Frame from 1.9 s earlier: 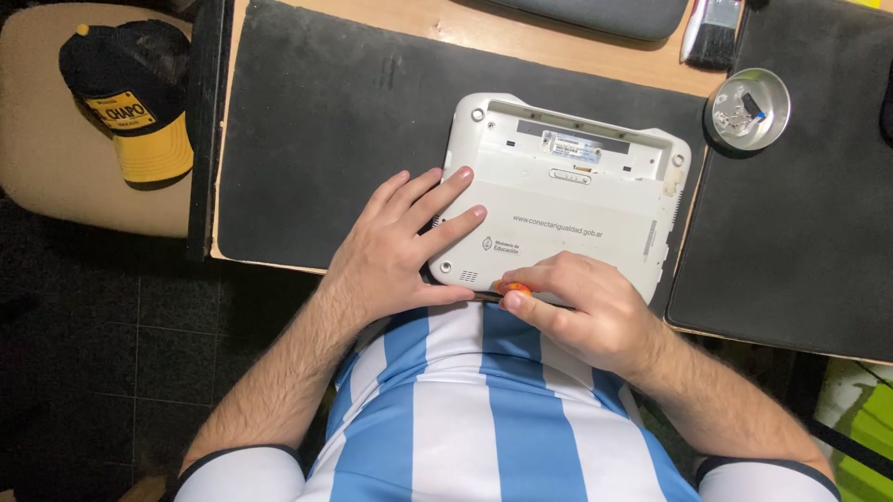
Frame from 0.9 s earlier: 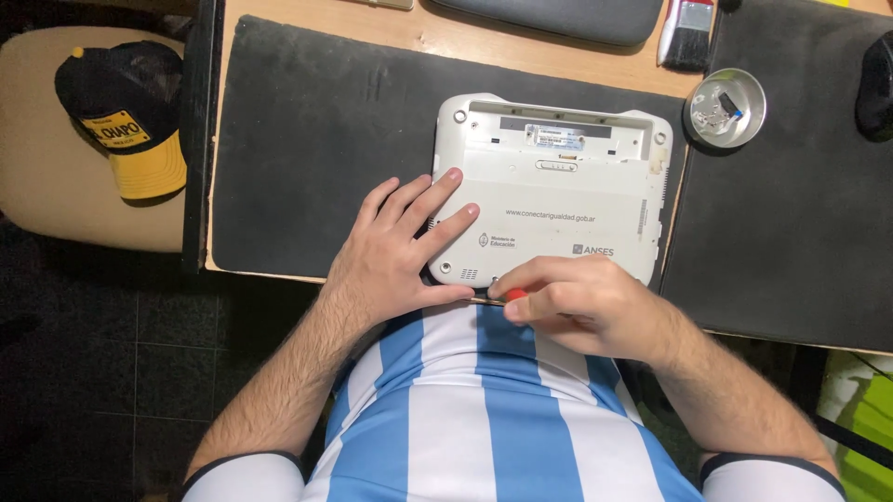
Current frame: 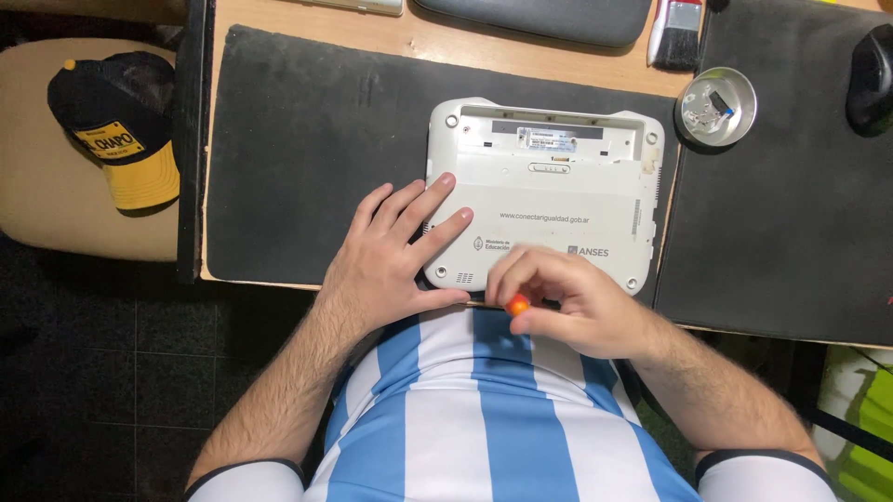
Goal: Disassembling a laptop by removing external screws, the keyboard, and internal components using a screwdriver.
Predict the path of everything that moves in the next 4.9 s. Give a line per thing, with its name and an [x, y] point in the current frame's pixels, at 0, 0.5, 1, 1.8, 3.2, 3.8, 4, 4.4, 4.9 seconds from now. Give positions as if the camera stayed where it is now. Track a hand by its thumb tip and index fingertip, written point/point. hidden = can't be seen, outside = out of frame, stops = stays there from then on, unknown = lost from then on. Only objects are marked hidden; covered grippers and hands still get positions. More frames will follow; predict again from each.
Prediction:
orange-handled screwdriver: [518, 303] [514, 295] [511, 296] [519, 296] [758, 155] [807, 115] [606, 200] [461, 266] [442, 269]
right hand: [509, 321]/[502, 307] [518, 301]/[481, 293] [518, 305]/[489, 284] [506, 318]/[524, 289] [714, 148]/[736, 136] [751, 109]/[746, 112] [568, 225]/[629, 165] [450, 277]/[466, 254] [442, 280]/[446, 266]

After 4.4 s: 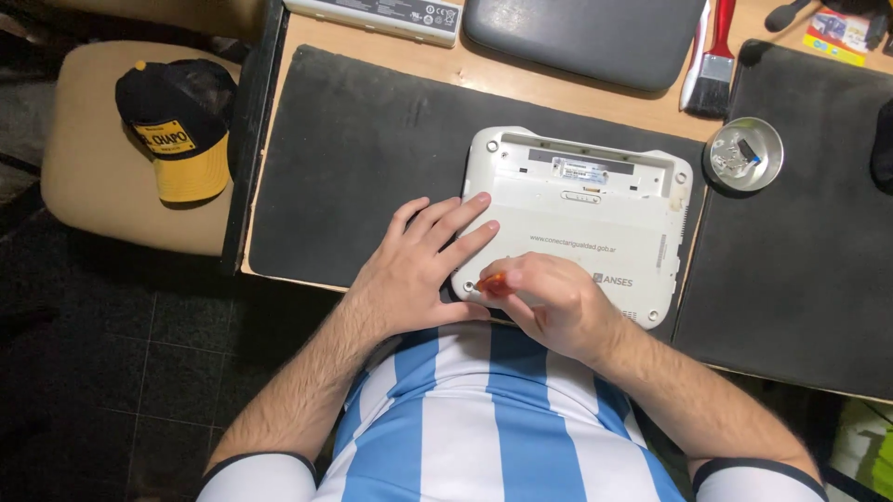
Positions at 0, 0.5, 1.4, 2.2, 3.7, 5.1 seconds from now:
orange-handled screwdriver: [494, 284] [475, 286] hidden [475, 292] [479, 287] [523, 264]
right hand: [481, 295]/[502, 274] [472, 297]/[481, 284] [472, 296]/[467, 292] [465, 298]/[457, 288] [467, 299]/[460, 286] [510, 272]/[504, 232]

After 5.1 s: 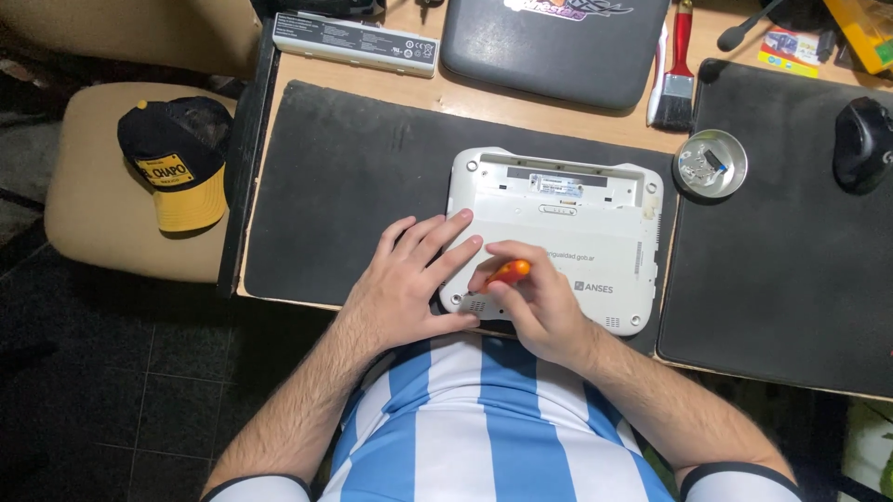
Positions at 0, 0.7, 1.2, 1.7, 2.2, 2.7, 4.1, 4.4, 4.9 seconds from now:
white netbook laptop: [551, 241] [551, 241] [551, 241] [555, 238] [551, 242] [536, 280] [543, 269] stops
orange-handled screwdriver: [505, 275] [800, 165] [790, 180] [736, 253] [723, 227] [690, 234] [662, 227] [659, 229] [653, 242]
left hand: [481, 321]/[485, 239] [478, 320]/[482, 238] [482, 317]/[482, 235] [486, 291]/[449, 194] [508, 259]/[498, 193] [487, 273]/[483, 212] [495, 246]/[466, 178] [506, 274]/[486, 202] [506, 295]/[499, 223]
right hand: [493, 283]/[486, 245] [765, 154]/[772, 159] [753, 159]/[770, 170] [719, 252]/[695, 256] [704, 225]/[684, 234] [644, 245]/[654, 242] [629, 234]/[654, 221] [627, 236]/[657, 221] [625, 239]/[646, 239]

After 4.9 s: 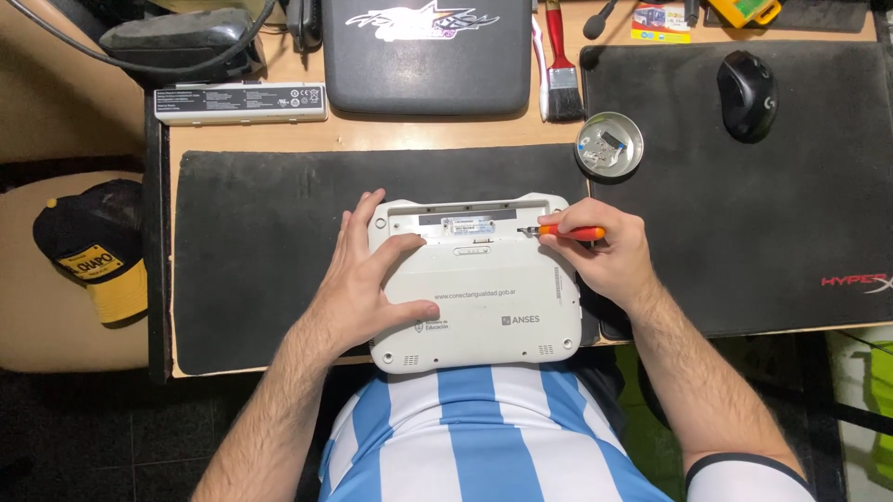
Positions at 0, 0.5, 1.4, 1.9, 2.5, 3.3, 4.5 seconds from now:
white netbook laptop: [474, 283] [475, 281] [473, 282] [473, 283] [475, 283] [477, 280] [411, 293]
orange-handled screwdriver: [568, 231] [533, 233] [462, 236] [458, 239] [613, 231] [643, 239] [643, 239]
left hand: [443, 315]/[422, 245] [432, 289]/[397, 230] [432, 283]/[404, 245] [431, 284]/[405, 246] [468, 384]/[471, 278] [516, 367]/[538, 282] [300, 340]/[313, 277]
right hand: [543, 234]/[560, 231] [498, 236]/[519, 230] [450, 242]/[452, 234] [453, 243]/[455, 235] [604, 223]/[613, 236] [602, 283]/[588, 248] [486, 345]/[466, 311]

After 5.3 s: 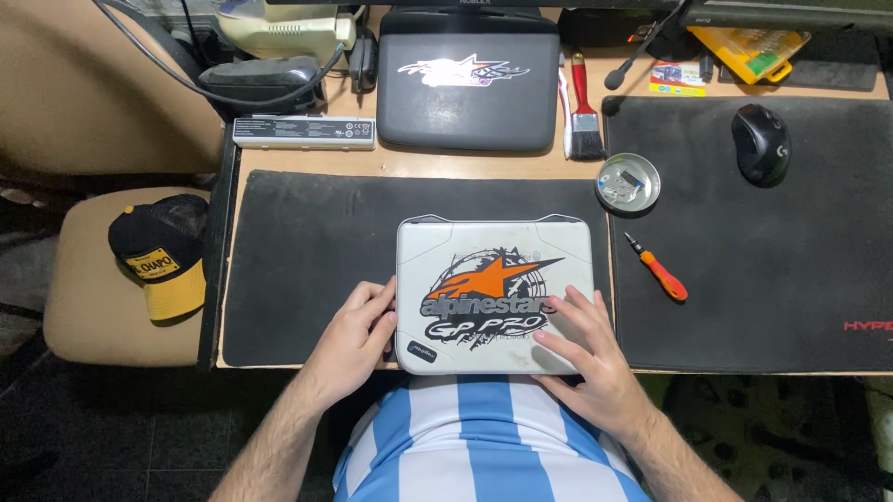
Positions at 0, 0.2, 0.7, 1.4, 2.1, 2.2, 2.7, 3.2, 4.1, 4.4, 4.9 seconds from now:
white netbook laptop: [495, 296] [495, 296] [496, 295] [495, 296] [498, 254] [497, 235] [498, 230] stops
black laptop keyboard with silver back: hidden hidden hidden hidden [493, 286] [493, 286] [493, 286] [496, 285] [496, 333] [497, 326] [501, 323]
left hand: [394, 314]/[405, 275] [422, 367]/[395, 261] [407, 362]/[418, 269] [401, 360]/[421, 271] [375, 171]/[392, 203] [389, 144]/[397, 163] [395, 149]/[397, 183] [438, 315]/[425, 256] [427, 362]/[427, 339] [442, 366]/[450, 307] [486, 356]/[484, 284]
right hand: [535, 373]/[536, 335] [545, 379]/[565, 314] [568, 380]/[607, 288] [578, 383]/[623, 277] [576, 380]/[606, 274] [575, 377]/[594, 280] [578, 383]/[583, 286] [568, 338]/[564, 255] [562, 353]/[555, 347] [548, 359]/[547, 338] [553, 354]/[549, 336]

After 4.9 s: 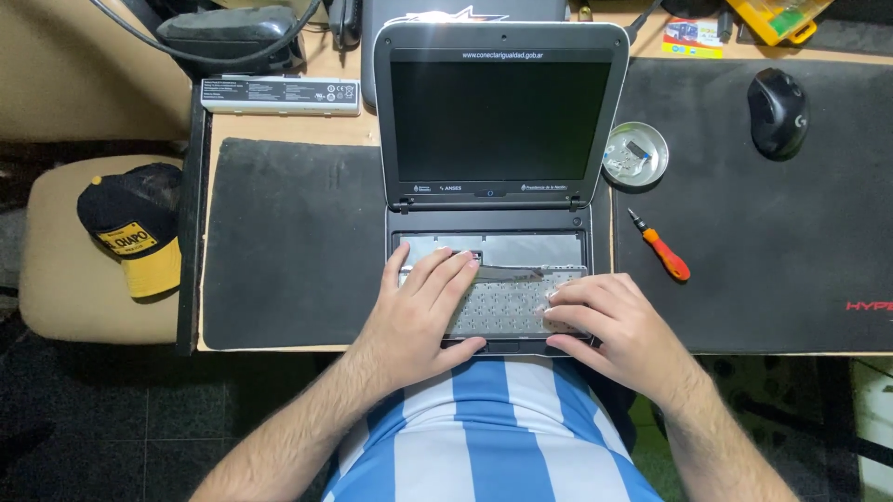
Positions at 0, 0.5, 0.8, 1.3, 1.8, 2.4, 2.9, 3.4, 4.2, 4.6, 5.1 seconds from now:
orange-handled screwdriver: [661, 248] [657, 248] [662, 247] [481, 213] [478, 219] [500, 213] stops
left hand: [482, 338]/[479, 265] [480, 344]/[473, 280] [481, 341]/[471, 282] stops
right hand: [550, 337]/[547, 318] [658, 263]/[662, 242] [644, 250]/[655, 232] [467, 235]/[469, 189] [464, 234]/[467, 203] [486, 235]/[490, 185] [484, 238]/[484, 195] [484, 235]/[487, 196] [478, 232]/[485, 195] stops

